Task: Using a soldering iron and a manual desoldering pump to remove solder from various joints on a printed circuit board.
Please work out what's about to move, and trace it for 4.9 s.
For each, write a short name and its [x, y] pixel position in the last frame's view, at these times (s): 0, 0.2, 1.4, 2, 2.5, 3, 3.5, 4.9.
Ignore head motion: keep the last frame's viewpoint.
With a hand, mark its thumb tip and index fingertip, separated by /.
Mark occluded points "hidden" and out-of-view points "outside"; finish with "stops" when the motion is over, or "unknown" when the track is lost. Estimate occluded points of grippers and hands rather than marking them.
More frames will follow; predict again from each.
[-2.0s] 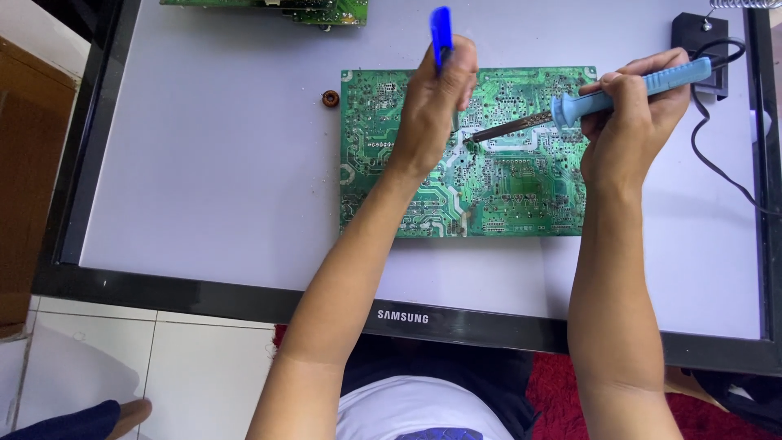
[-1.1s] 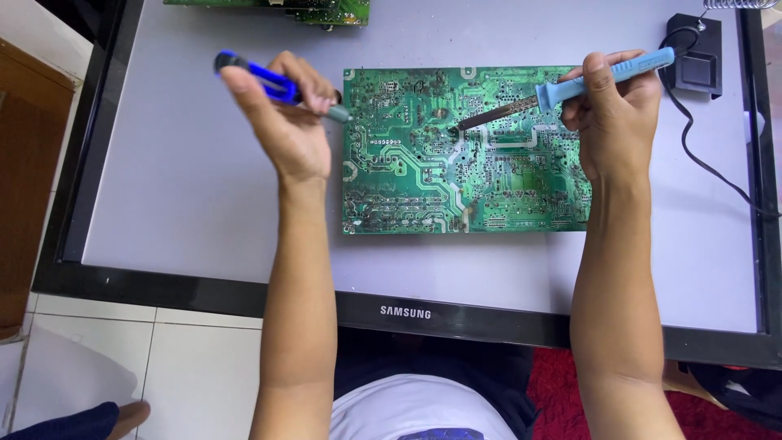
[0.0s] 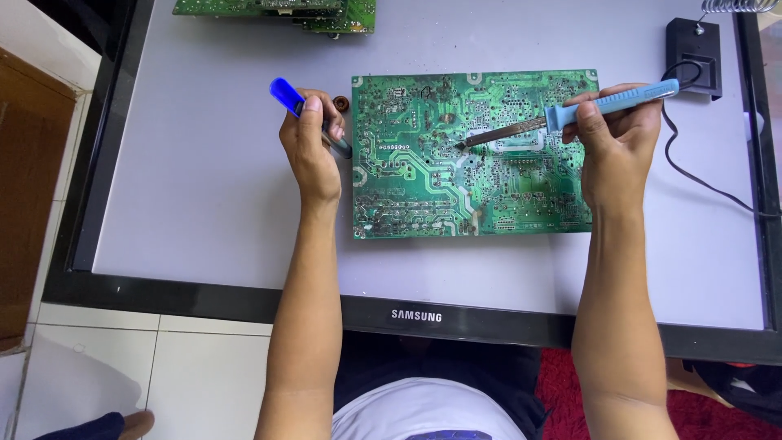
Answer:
blue and silver desoldering pump: [312, 119] [313, 118] [309, 119] [309, 119] [309, 120] [310, 120] [311, 118] [290, 100]
left hand: [315, 100]/[331, 117] [318, 103]/[333, 119] [312, 103]/[328, 122] [312, 104]/[328, 123] [313, 104]/[329, 123] [311, 105]/[327, 123] [314, 103]/[329, 122] [280, 83]/[302, 97]

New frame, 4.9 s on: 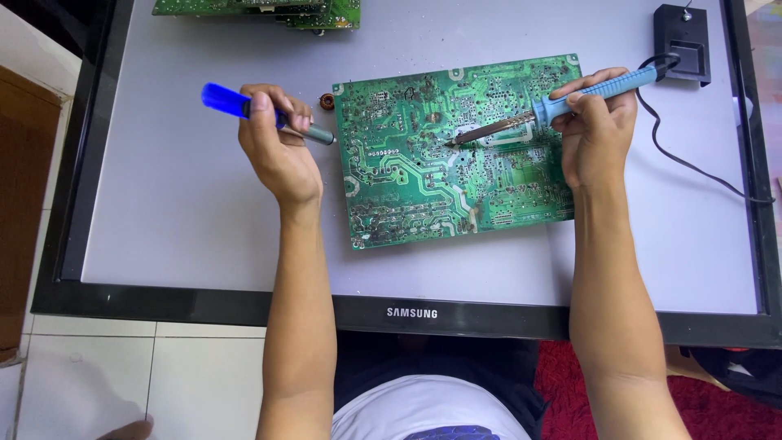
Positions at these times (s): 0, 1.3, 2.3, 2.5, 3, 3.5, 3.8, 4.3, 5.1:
light blue soldering iron: [555, 108] [546, 123] [555, 123] [568, 119] [626, 108] [553, 109] [544, 114] [544, 123] [538, 127]
blue and silver desoldering pump: [271, 116] [390, 97] [417, 101] [422, 102] [444, 88] [292, 117] [298, 125] [311, 110] [274, 122]
left hand: [260, 100]/[284, 111] [397, 78]/[413, 97] [423, 83]/[439, 100] [431, 84]/[446, 101] [478, 91]/[477, 91] [250, 109]/[312, 112] [229, 117]/[322, 136] [306, 91]/[326, 77] [267, 106]/[286, 115]
right hand: [572, 100]/[591, 88] [545, 114]/[571, 101] [557, 118]/[586, 103] [576, 111]/[611, 97] [641, 96]/[668, 86] [567, 89]/[573, 93] [553, 104]/[574, 101] [566, 106]/[555, 113] [553, 119]/[549, 115]

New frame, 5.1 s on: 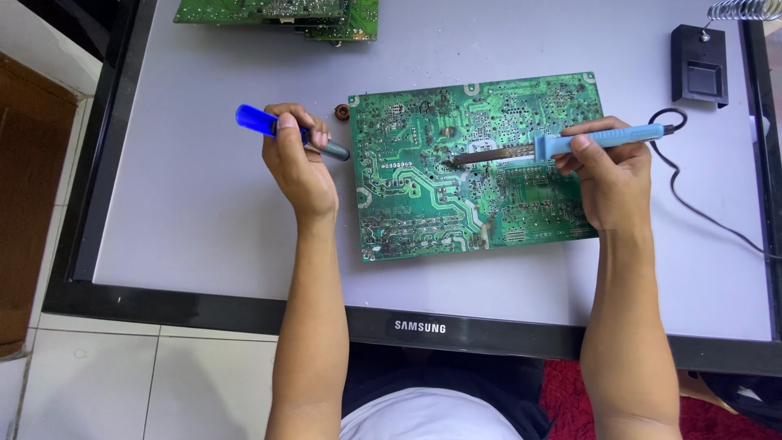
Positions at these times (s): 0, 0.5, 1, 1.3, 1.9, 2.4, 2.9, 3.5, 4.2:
left hand: [288, 119]/[306, 128] [297, 119]/[317, 130] [308, 113]/[324, 117] [310, 116]/[328, 114] [310, 118]/[330, 126] stops
right hand: [573, 138]/[569, 134] [581, 132]/[574, 134] [581, 121]/[581, 142] [558, 151]/[563, 149] [560, 156]/[553, 154] [570, 125]/[573, 138] [578, 117]/[574, 134] [579, 118]/[576, 133] [579, 128]/[574, 137]

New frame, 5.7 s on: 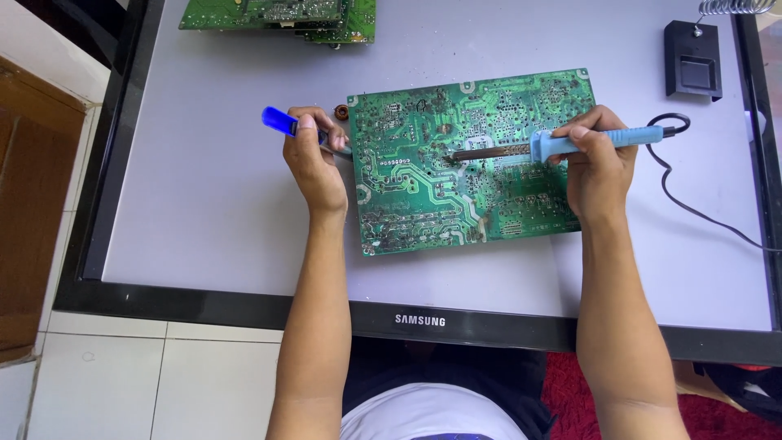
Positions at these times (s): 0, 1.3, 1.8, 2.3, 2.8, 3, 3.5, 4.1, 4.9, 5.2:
light blue soldering iron: [557, 145] [557, 144] [559, 143] [610, 135] [568, 133] [560, 133] [564, 128] [555, 123] [549, 121] [555, 118]
blue and silver desoldering pump: [308, 136] [405, 107] [415, 109] [444, 108] [319, 110] [324, 120] [308, 105] [319, 111] [321, 106] [320, 104]
left hand: [306, 116]/[328, 127] [402, 84]/[428, 101] [417, 88]/[442, 105] [474, 107]/[469, 97] [275, 105]/[333, 105] [252, 123]/[339, 134] [309, 83]/[332, 79] [314, 81]/[345, 120] [331, 82]/[350, 77] [330, 81]/[344, 89]
right hand: [572, 131]/[571, 139] [571, 119]/[573, 141] [575, 123]/[576, 145] [638, 110]/[634, 143] [589, 106]/[578, 129] [568, 110]/[569, 127] [588, 104]/[590, 109] [569, 105]/[582, 111] [553, 101]/[573, 106] [569, 92]/[588, 96]

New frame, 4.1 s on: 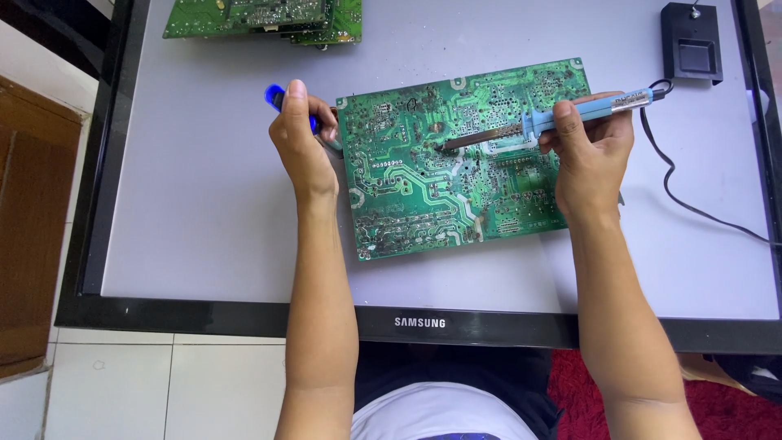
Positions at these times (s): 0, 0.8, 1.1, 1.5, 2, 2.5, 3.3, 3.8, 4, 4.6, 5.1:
light blue soldering iron: [549, 120] [540, 120] [548, 115] [549, 122] [549, 125] [554, 126] [563, 120] [535, 126] [534, 125] [529, 128] [525, 111]
blue and silver desoldering pump: [304, 120] [307, 114] [306, 112] [294, 117] [356, 106] [403, 108] [326, 101] [289, 135] [302, 133] [300, 121] [299, 120]
left hand: [297, 90]/[332, 127] [315, 89]/[335, 83] [314, 88]/[330, 96] [296, 91]/[311, 97] [363, 82]/[381, 88] [409, 79]/[425, 94] [327, 80]/[339, 81] [232, 125]/[303, 140] [261, 110]/[323, 139] [298, 102]/[324, 106] [296, 101]/[322, 112]
right hand: [562, 101]/[576, 107] [543, 100]/[564, 104] [561, 88]/[581, 92] [567, 98]/[582, 105] [569, 102]/[580, 117] [579, 103]/[582, 117] [589, 98]/[590, 106] [558, 105]/[560, 112] [553, 106]/[558, 111] [536, 119]/[546, 113] [523, 92]/[548, 96]

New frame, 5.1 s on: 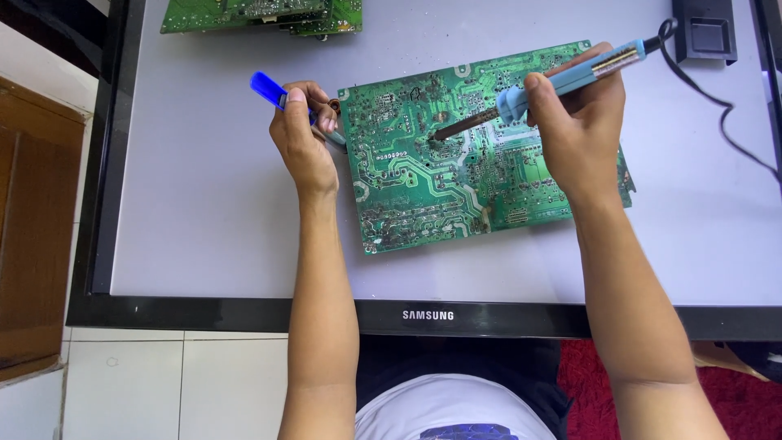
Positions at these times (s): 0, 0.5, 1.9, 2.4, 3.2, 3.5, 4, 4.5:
light blue soldering iron: [533, 95] [500, 93] [538, 121] [539, 116] [535, 99] [535, 102] [540, 103] [524, 112]
right hand: [531, 75]/[556, 79] [484, 82]/[510, 87] [554, 99]/[568, 113] [558, 90]/[572, 105] [548, 66]/[563, 79] [550, 72]/[565, 85] [560, 71]/[567, 83] [523, 86]/[546, 92]

